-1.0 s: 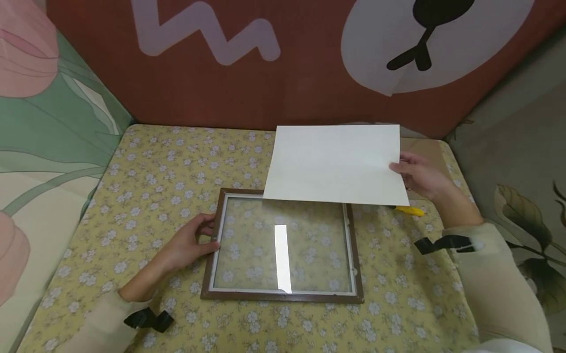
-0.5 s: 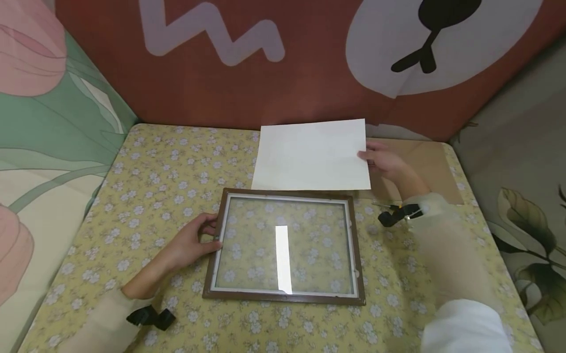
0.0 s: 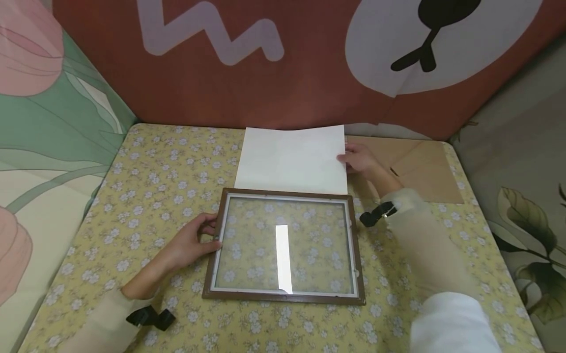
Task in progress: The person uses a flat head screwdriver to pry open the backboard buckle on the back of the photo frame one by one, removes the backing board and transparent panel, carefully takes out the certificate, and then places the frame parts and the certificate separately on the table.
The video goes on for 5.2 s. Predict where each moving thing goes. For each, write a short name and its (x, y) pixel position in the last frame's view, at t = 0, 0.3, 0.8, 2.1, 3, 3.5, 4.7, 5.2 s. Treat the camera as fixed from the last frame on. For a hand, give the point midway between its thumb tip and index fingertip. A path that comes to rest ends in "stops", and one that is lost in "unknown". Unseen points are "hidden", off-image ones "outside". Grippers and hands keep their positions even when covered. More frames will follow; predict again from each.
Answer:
left hand: (222, 229) (222, 229) (222, 229) (221, 226) (228, 218) (238, 222) stops
right hand: (340, 153) (341, 153) (352, 151) (355, 214) (359, 213) (359, 213) (353, 205) (348, 207)

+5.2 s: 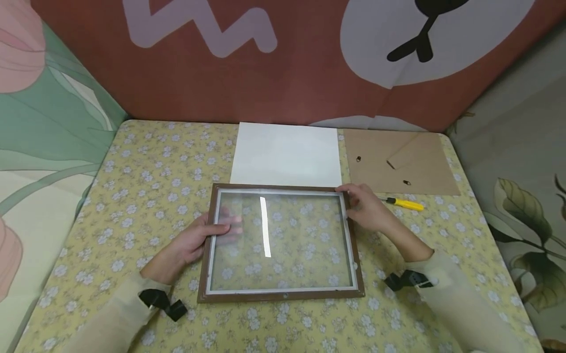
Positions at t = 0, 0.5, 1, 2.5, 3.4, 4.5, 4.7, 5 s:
transparent plastic panel: (280, 240) (281, 241) (282, 240) (286, 241) (311, 239) (272, 168) (234, 159) (206, 154)
left hand: (233, 223) (233, 223) (234, 222) (234, 217) (220, 219) stops
right hand: (345, 202) (344, 202) (342, 197) (347, 217) (369, 207) (318, 146) (292, 137) (262, 129)

